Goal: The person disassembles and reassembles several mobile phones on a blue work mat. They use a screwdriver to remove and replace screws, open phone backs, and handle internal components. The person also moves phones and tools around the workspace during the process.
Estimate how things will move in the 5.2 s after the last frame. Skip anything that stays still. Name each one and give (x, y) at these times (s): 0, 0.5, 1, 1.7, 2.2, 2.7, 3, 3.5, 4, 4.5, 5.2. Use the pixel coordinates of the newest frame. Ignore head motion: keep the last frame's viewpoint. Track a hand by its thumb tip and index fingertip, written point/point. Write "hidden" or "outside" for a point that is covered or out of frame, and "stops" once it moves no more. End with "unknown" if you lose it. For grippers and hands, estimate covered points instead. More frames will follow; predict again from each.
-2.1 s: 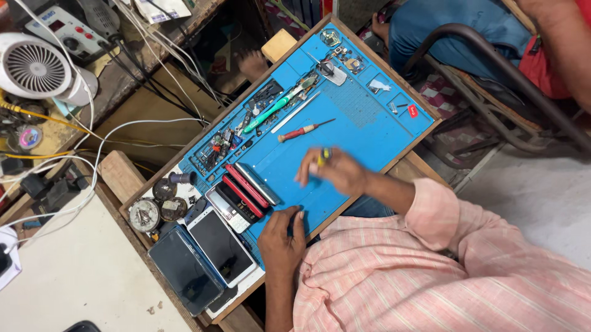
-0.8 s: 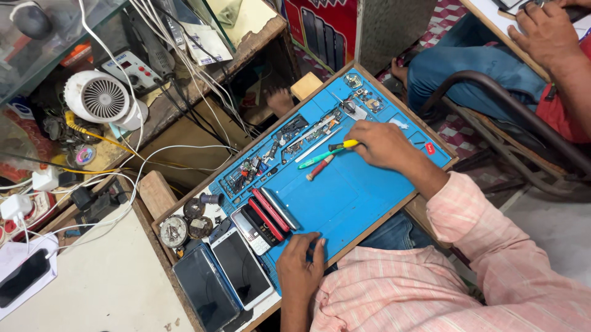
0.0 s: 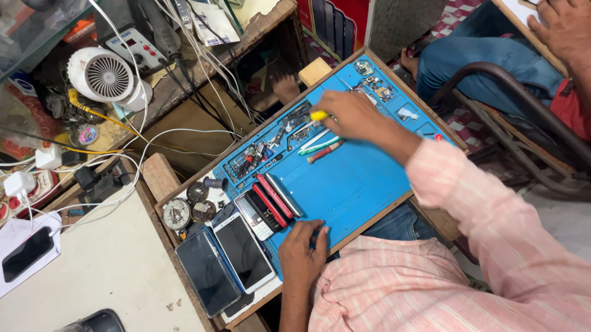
yellow and black screwdriver: (318, 115) (300, 107) (317, 92) (339, 130) (345, 140) (364, 188) (382, 157) (404, 151) (381, 189) (384, 183) (381, 176)
small black phone inner cover piece: (297, 115) (297, 115) (296, 94) (314, 144) (319, 155) (326, 201) (329, 201) (331, 206) (330, 209) stops
left hand: (326, 228)/(322, 223) (325, 229)/(320, 224) (325, 229)/(320, 224) (326, 230)/(321, 223) (326, 230)/(321, 223) (322, 228)/(316, 219) (329, 229)/(317, 208) (327, 224)/(319, 214) (323, 222)/(317, 213) (324, 224)/(316, 216) (324, 224)/(317, 218)
right hand: (324, 122)/(315, 112) (307, 117)/(308, 106) (308, 102)/(307, 99) (325, 147)/(326, 152) (329, 159)/(328, 158) (349, 190)/(352, 179) (373, 160)/(366, 163) (383, 154)/(378, 159) (363, 198)/(361, 195) (366, 193)/(364, 188) (361, 182)/(359, 181)

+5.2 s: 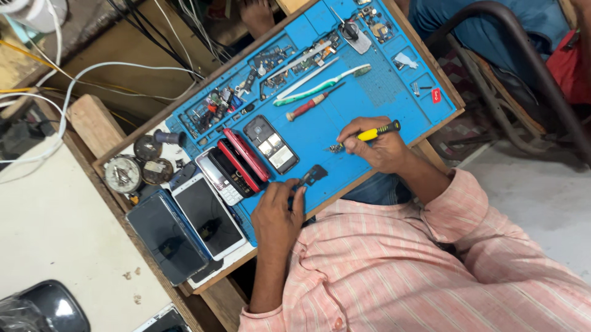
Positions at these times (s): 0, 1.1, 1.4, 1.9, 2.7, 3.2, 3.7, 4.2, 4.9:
yellow and black screwdriver: (368, 135) (361, 136) (359, 136) (362, 139) (366, 152) (364, 151) (422, 100) (435, 79) (357, 138)
small black phone inner cover piece: (312, 176) (300, 180) (297, 185) (311, 182) (312, 195) (311, 195) (315, 193) (314, 192) (309, 180)
left hand: (304, 188)/(296, 182) (308, 196)/(296, 196) (315, 199)/(299, 194) (321, 198)/(315, 179) (328, 197)/(308, 185) (325, 200)/(308, 196) (315, 195)/(310, 186) (316, 194)/(308, 184) (312, 196)/(301, 181)
right hand: (346, 142)/(343, 140) (340, 146)/(337, 141) (339, 146)/(334, 142) (343, 149)/(340, 145) (348, 161)/(342, 153) (348, 161)/(340, 149) (401, 102)/(402, 94) (419, 79)/(422, 72) (339, 147)/(338, 143)

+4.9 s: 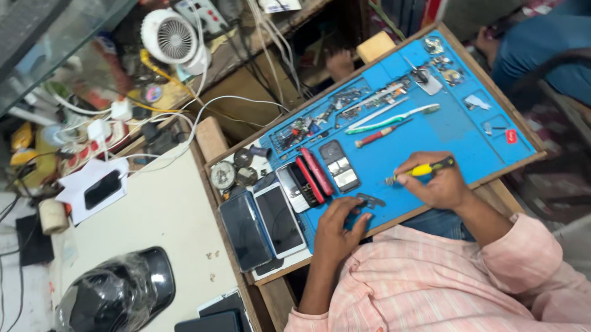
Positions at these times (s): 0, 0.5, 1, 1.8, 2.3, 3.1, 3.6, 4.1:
yellow and black screwdriver: (421, 170) (397, 185) (395, 189) (392, 196) (383, 193) (366, 185) (366, 188) (396, 168)
small black phone inner cover piece: (369, 201) (362, 201) (361, 202) (362, 204) (358, 202) (355, 202) (354, 202) (367, 203)
left hand: (370, 217)/(361, 201) (365, 216)/(359, 203) (362, 214)/(356, 205) (357, 212)/(356, 206) (356, 212)/(355, 208) (357, 211)/(355, 207) (356, 211)/(354, 207) (365, 220)/(358, 197)
right hand: (402, 176)/(402, 172) (381, 194)/(380, 193) (378, 198)/(378, 196) (375, 203)/(375, 200) (366, 206)/(368, 199) (361, 202)/(369, 163) (362, 204)/(372, 171) (385, 183)/(410, 149)

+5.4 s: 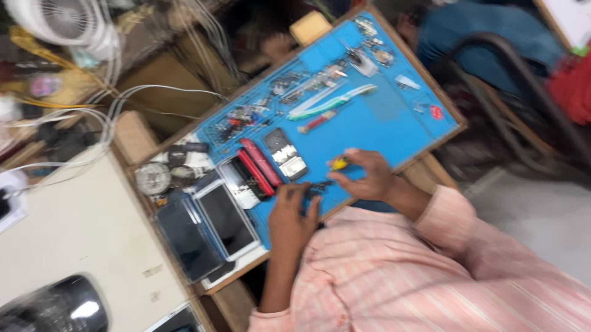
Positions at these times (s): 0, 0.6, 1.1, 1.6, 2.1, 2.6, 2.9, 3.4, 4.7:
yellow and black screwdriver: (338, 164) (351, 163) (350, 163) (349, 167) (347, 175) (351, 164) (335, 177) (331, 179) (325, 183)
left hand: (320, 198)/(309, 183) (325, 199)/(312, 182) (325, 199)/(313, 184) (325, 200)/(313, 183) (325, 199)/(314, 183) (323, 204)/(309, 189) (325, 206)/(312, 193) stops
right hand: (331, 175)/(348, 150) (342, 171)/(360, 151) (341, 172)/(357, 151) (339, 176)/(355, 157) (338, 183)/(355, 169) (339, 175)/(361, 147) (330, 188)/(352, 161) (326, 190)/(345, 164) (322, 193)/(335, 169)

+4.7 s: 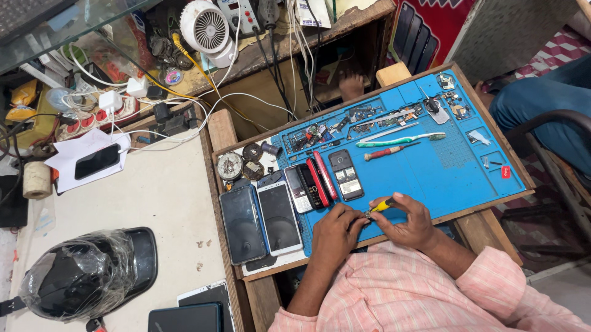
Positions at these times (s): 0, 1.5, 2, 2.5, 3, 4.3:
yellow and black screwdriver: (381, 206) (374, 202) (375, 203) (375, 204) hidden (411, 191)
left hand: (368, 221)/(362, 216) (362, 219)/(358, 216) (362, 219)/(359, 216) (363, 220)/(359, 216) (363, 220)/(359, 216) (376, 225)/(363, 201)
right hand: (374, 216)/(395, 194) (365, 215)/(384, 187) stops

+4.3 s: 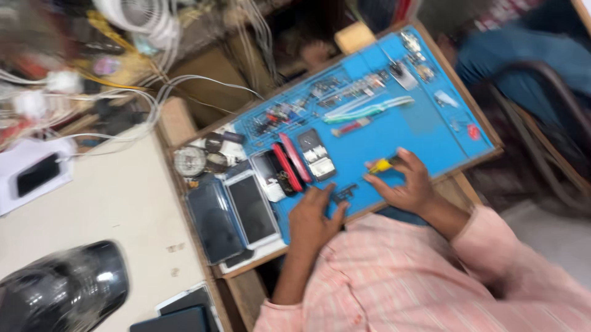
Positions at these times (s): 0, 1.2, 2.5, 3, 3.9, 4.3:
yellow and black screwdriver: (381, 165) (383, 177) (372, 171) (373, 172) (369, 177) (367, 179)
left hand: (349, 204)/(335, 181) (355, 204)/(345, 186) (353, 206)/(344, 189) stops
right hand: (370, 176)/(401, 150) (370, 187)/(396, 167) (365, 192)/(374, 163) (365, 188)/(374, 161) (360, 192)/(363, 171) (363, 188)/(369, 168)

